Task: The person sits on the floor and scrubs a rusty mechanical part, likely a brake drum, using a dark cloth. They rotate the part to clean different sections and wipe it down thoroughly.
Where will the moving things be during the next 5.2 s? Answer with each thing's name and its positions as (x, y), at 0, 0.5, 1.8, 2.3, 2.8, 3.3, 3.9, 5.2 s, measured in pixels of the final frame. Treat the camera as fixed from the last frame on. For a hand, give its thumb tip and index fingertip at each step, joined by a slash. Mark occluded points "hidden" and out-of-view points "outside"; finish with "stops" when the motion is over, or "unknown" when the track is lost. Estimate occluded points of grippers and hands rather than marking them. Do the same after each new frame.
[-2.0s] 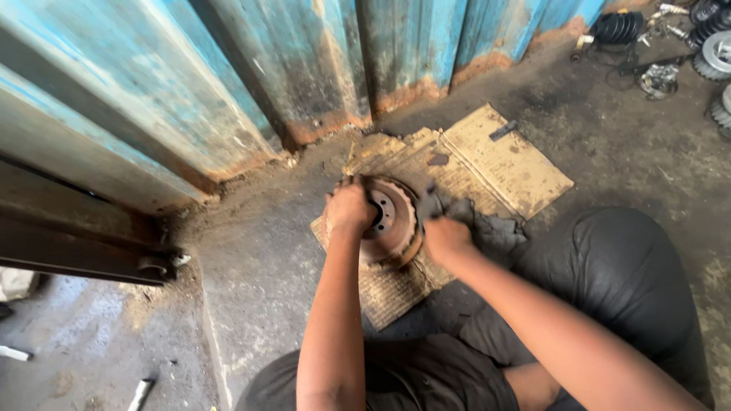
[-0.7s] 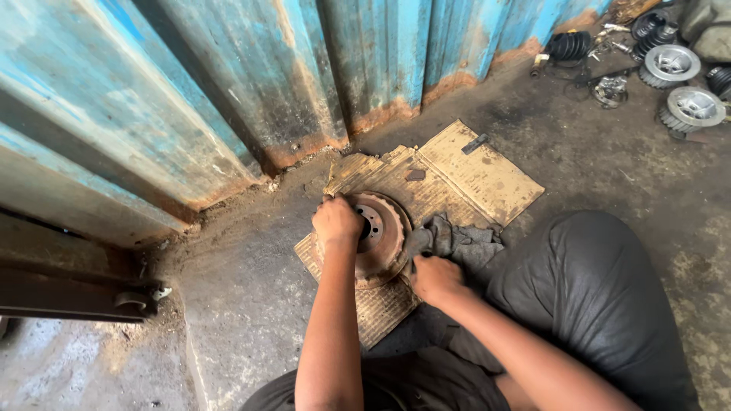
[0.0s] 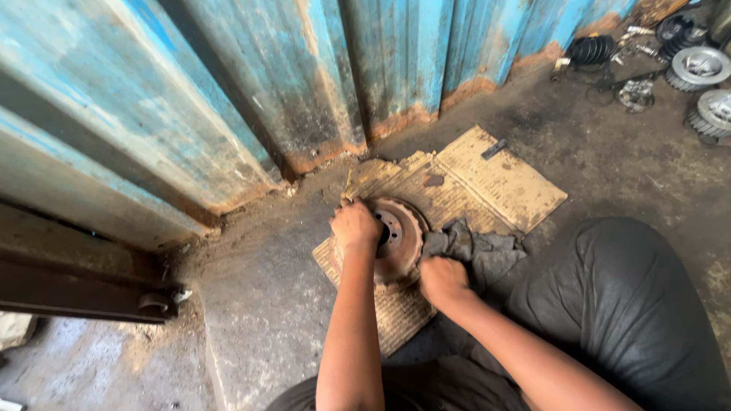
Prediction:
dark grey cloth: (471, 249) (477, 236) (484, 242) (472, 246) (516, 167) (487, 197) (486, 193) (449, 203)
left hand: (362, 212)/(356, 206) (369, 221)/(353, 201) stops
right hand: (431, 280)/(430, 276) (437, 242)/(431, 227) (444, 260)/(441, 254) (514, 229)/(471, 211) (561, 174)/(514, 168) (542, 177)/(508, 165) (517, 186)/(500, 171) (445, 232)/(435, 225)

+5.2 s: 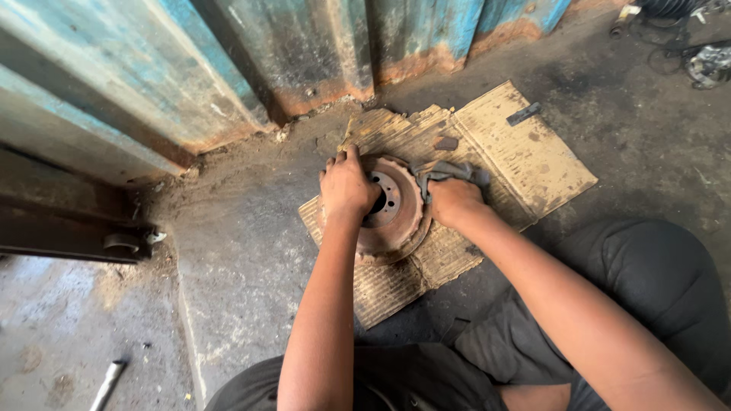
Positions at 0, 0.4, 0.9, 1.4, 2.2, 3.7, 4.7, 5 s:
dark grey cloth: (455, 175) (455, 233) (433, 264) (426, 276) (462, 155) stops
small brown sandpaper piece: (445, 144) (445, 144) (445, 144) (445, 144) (443, 138) (429, 183) (422, 173) (425, 178)
right hand: (446, 204)/(437, 194) (445, 268)/(444, 259) (399, 295)/(401, 297) (424, 254)/(425, 258) (453, 158)/(447, 140) (421, 186)/(434, 188) (414, 177)/(424, 179) (416, 178)/(428, 181)

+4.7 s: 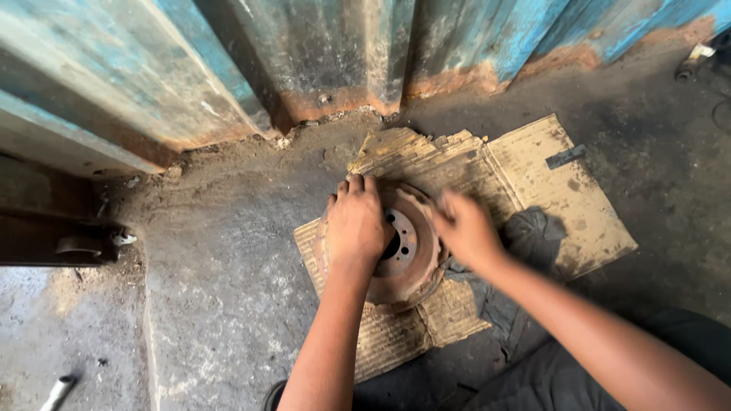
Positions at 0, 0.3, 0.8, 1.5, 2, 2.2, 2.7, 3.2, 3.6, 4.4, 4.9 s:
small brown sandpaper piece: (440, 208) (443, 213) (443, 218) (450, 231) (433, 202) (439, 209) (431, 199) (445, 226) (430, 201) (403, 179) hidden
left hand: (373, 218)/(368, 182) (374, 220)/(369, 182) (371, 213)/(366, 185) (370, 207)/(368, 182) (374, 220)/(368, 190) (374, 213)/(367, 182) (373, 218)/(369, 189) (374, 213)/(369, 182) (371, 211)/(367, 181) (372, 207)/(365, 138) (372, 207)/(367, 133)
right hand: (429, 209)/(440, 212) (431, 210)/(445, 216) (429, 221)/(446, 227) (435, 220)/(447, 216) (427, 208)/(438, 199) (429, 206)/(438, 194) (425, 204)/(442, 208) (435, 221)/(436, 204) (427, 206)/(428, 195) (397, 188)/(402, 174) (386, 178)/(385, 171)

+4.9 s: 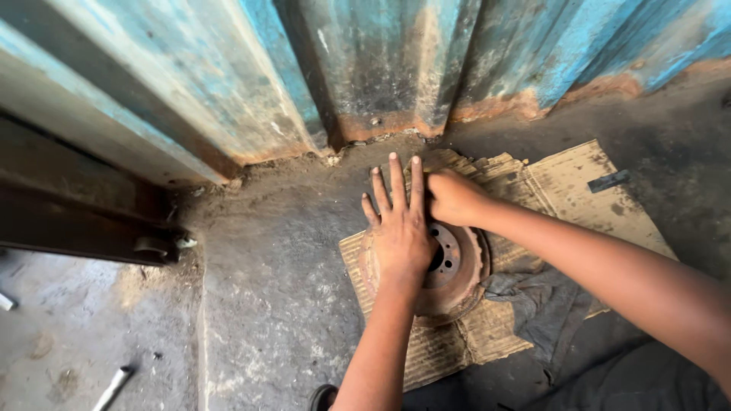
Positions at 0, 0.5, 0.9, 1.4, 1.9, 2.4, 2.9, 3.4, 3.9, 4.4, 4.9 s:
rusty brake drum: (427, 261) (419, 260) (419, 261) (420, 261) (421, 262) (424, 260) (418, 260) (420, 262) (397, 259) stops
small brown sandpaper piece: hidden hidden hidden (446, 205) (464, 221) (469, 217) (474, 257) (503, 280) (524, 287) (451, 229) (452, 239)
left hand: (413, 224)/(415, 155) (404, 223)/(409, 157) (406, 216)/(410, 156) (405, 222)/(410, 159) (407, 224)/(412, 160) (413, 228)/(405, 162) (405, 230)/(403, 163) (399, 229)/(427, 164) (381, 252)/(334, 198) (382, 221)/(378, 168) (388, 219)/(385, 182)
right hand: (424, 198)/(422, 192) (417, 197)/(416, 191) (426, 200)/(429, 195) (446, 211)/(454, 207) (459, 224)/(464, 215) (461, 220)/(476, 224) (476, 256)/(473, 270) (507, 271)/(492, 286) (540, 275)/(523, 281) (447, 227)/(455, 222) (452, 233)/(465, 253)

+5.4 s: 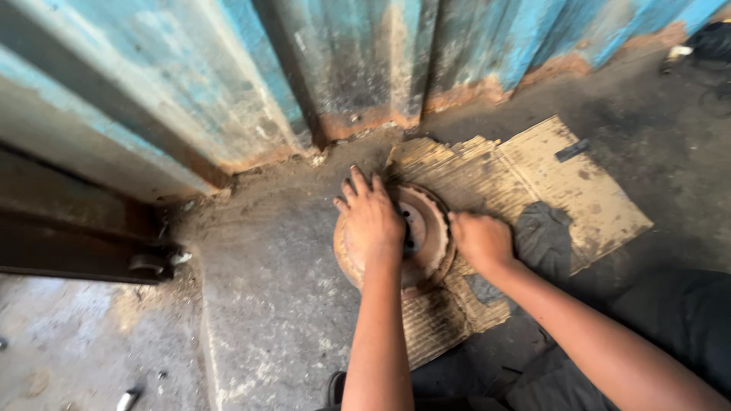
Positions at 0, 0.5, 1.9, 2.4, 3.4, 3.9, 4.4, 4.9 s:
small brown sandpaper piece: (451, 220) (447, 209) (430, 192) (446, 212) (446, 199) (439, 189) (421, 182) (434, 189)
left hand: (381, 206)/(372, 172) (380, 210)/(372, 175) (380, 204)/(375, 185) (378, 202)/(369, 151) (391, 195)/(422, 140) (398, 209)/(407, 144) (409, 205)/(414, 149) (411, 209)/(414, 154)
right hand: (454, 218)/(465, 230) (441, 214)/(449, 204) (430, 194)/(432, 193) (441, 218)/(445, 217) (441, 201)/(445, 195) (434, 193)/(437, 189) (421, 186)/(418, 173) (432, 191)/(433, 174)

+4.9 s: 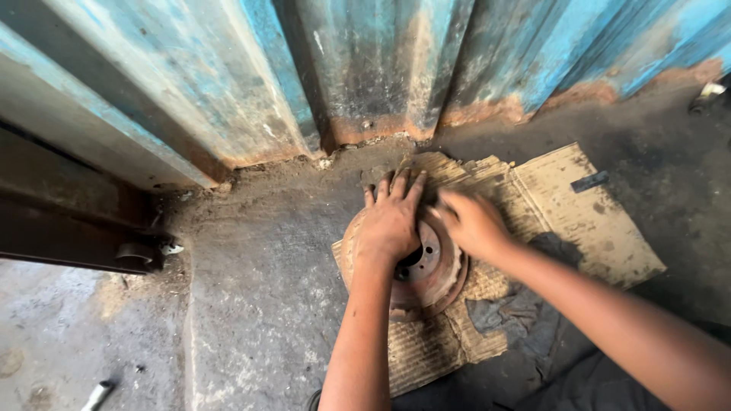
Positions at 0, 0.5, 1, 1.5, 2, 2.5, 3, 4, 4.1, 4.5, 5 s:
small brown sandpaper piece: (439, 207) (465, 232) (467, 252) (461, 226) (462, 273) (504, 262) (467, 265) (463, 272) (457, 280) (465, 265) (500, 246)
left hand: (412, 226)/(421, 169) (407, 226)/(419, 164) (406, 222)/(418, 171) (414, 225)/(419, 171) (411, 226)/(416, 166) (388, 226)/(354, 179) (402, 224)/(432, 178) (405, 218)/(415, 179) (408, 217)/(416, 175) (403, 220)/(407, 182) (399, 220)/(406, 181)
right hand: (436, 209)/(439, 190) (458, 232)/(461, 228) (462, 247)/(471, 242) (457, 226)/(467, 224) (455, 264)/(464, 256) (504, 248)/(504, 259) (461, 258)/(465, 256) (456, 279)/(466, 269) (457, 271)/(464, 263) (458, 260)/(463, 262) (492, 240)/(494, 241)

